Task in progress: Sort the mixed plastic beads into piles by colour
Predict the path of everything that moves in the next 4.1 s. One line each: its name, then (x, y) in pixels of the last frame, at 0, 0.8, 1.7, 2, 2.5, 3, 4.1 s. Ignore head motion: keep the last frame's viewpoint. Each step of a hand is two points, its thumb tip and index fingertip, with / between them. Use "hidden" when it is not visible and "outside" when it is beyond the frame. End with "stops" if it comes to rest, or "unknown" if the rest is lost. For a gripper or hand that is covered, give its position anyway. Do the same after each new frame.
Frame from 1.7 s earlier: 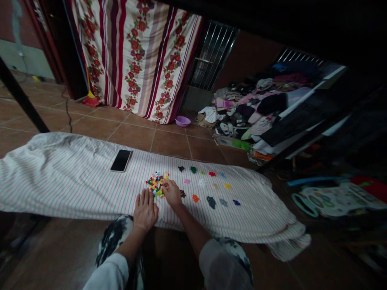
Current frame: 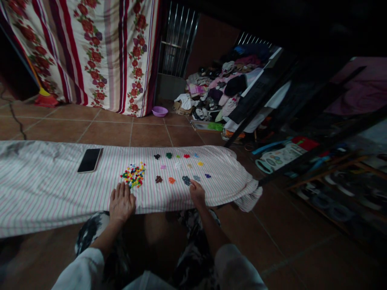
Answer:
right hand: (193, 186)/(189, 181) (193, 187)/(191, 182) (135, 172)/(132, 173) (134, 170)/(132, 172) (135, 170)/(134, 170) (135, 170)/(133, 171) (136, 166)/(134, 167)

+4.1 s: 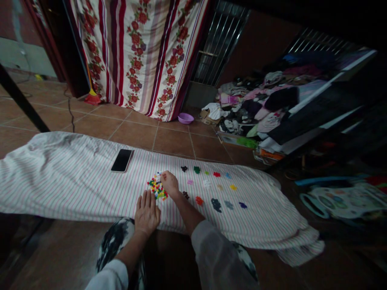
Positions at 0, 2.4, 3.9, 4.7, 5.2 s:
black plastic bead: (161, 175) (187, 170) hidden hidden hidden
black plastic bead: hidden hidden hidden (158, 178) (184, 170)
right hand: (163, 177)/(161, 177) (188, 172)/(185, 169) (158, 182)/(155, 182) (161, 180)/(159, 179) (185, 171)/(184, 170)

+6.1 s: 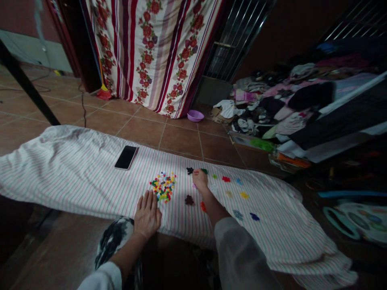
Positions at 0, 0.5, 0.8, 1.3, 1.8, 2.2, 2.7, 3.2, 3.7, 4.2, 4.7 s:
black plastic bead: hidden hidden hidden hidden hidden hidden (169, 179) (190, 169) (190, 167) (190, 168) hidden
right hand: (195, 175)/(193, 173) (195, 177)/(189, 175) (185, 179)/(180, 178) (176, 188)/(170, 185) (170, 190)/(165, 185) (170, 189)/(166, 188) (172, 184)/(168, 183) (192, 170)/(189, 169) (192, 168)/(189, 167) (192, 169)/(188, 167) (171, 175)/(167, 174)

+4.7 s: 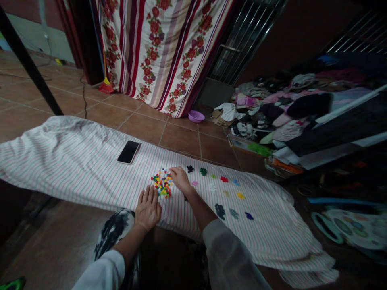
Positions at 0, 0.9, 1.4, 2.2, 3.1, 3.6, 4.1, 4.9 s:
dark grey plastic bead: hidden hidden hidden hidden (172, 179) (184, 189) (222, 214) (225, 219)
right hand: (172, 172)/(168, 170) (167, 171)/(162, 167) (168, 179)/(164, 178) (164, 178)/(161, 178) (172, 180)/(173, 178) (184, 192)/(183, 189) (226, 219)/(222, 213) (228, 224)/(224, 216)

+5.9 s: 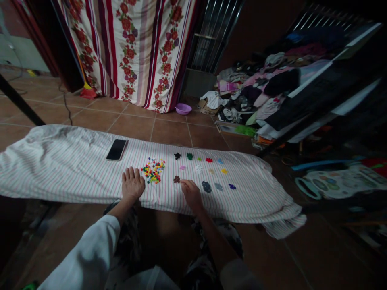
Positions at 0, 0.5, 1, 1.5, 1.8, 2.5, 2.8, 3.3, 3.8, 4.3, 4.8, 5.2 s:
black plastic bead: hidden hidden hidden (154, 169) (156, 169) (178, 163) (181, 158) (180, 156) hidden hidden hidden hidden
right hand: (184, 185)/(179, 182) (158, 171)/(156, 171) (155, 172)/(154, 173) (156, 171)/(155, 169) (159, 173)/(156, 171) (180, 165)/(177, 163) (183, 161)/(181, 158) (181, 157)/(179, 155) (180, 157)/(177, 155) (169, 167)/(165, 166) (165, 169)/(161, 168) (163, 170)/(160, 169)

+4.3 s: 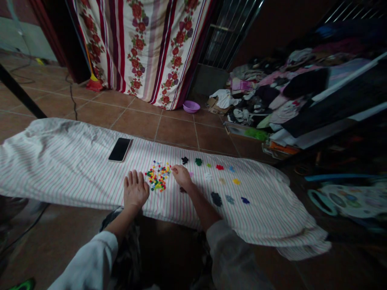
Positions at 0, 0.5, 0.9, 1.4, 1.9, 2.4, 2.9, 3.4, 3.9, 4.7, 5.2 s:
dark grey plastic bead: hidden hidden hidden hidden (165, 173) (169, 176) (191, 183) (215, 196) (215, 195) hidden hidden
right hand: (175, 172)/(170, 170) (171, 175)/(166, 173) (168, 175)/(165, 174) (168, 175)/(165, 174) (168, 176)/(164, 173) (169, 179)/(168, 178) (193, 189)/(190, 183) (218, 200)/(216, 197) (216, 200)/(214, 194) (211, 194)/(208, 195) (217, 194)/(212, 191)

